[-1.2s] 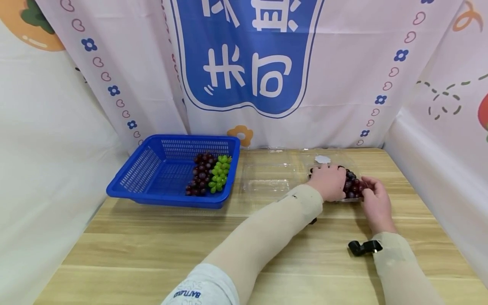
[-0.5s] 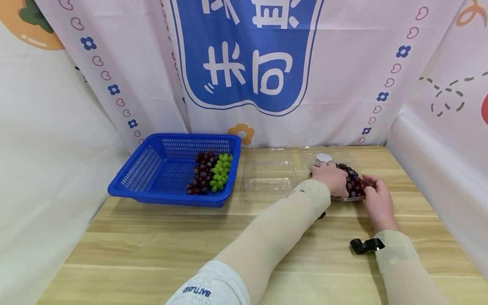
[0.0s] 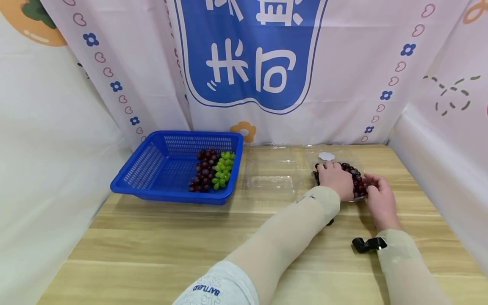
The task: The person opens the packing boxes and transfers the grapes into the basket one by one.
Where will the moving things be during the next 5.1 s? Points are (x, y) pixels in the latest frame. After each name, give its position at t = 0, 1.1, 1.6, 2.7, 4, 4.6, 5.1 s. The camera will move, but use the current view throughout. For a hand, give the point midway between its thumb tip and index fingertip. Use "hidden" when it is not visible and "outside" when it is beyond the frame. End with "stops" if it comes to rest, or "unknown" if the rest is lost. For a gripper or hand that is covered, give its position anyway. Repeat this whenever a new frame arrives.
red grape bunch: (351, 183) (349, 174) (338, 165) (300, 124) (185, 136) (186, 155) (187, 168)
left hand: (343, 185) (343, 169) (329, 149) (291, 97) (183, 122) (181, 142) (186, 151)

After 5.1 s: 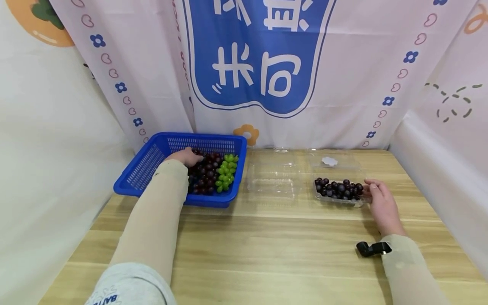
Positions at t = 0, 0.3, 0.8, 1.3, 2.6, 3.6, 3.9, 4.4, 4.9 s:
black grape bunch: (339, 190) (339, 190) (339, 190) (339, 190) (339, 190) (339, 187) (339, 187) (339, 188) (347, 179)
left hand: (189, 152) (190, 152) (207, 139) (256, 137) (357, 192) (349, 188) (347, 188) (340, 190) (351, 177)

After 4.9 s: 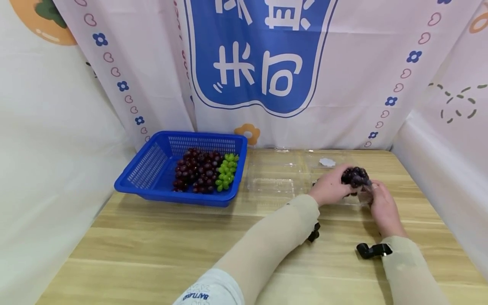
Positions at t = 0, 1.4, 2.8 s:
black grape bunch: (348, 180) (224, 104) (170, 167)
left hand: (352, 177) (216, 80) (163, 145)

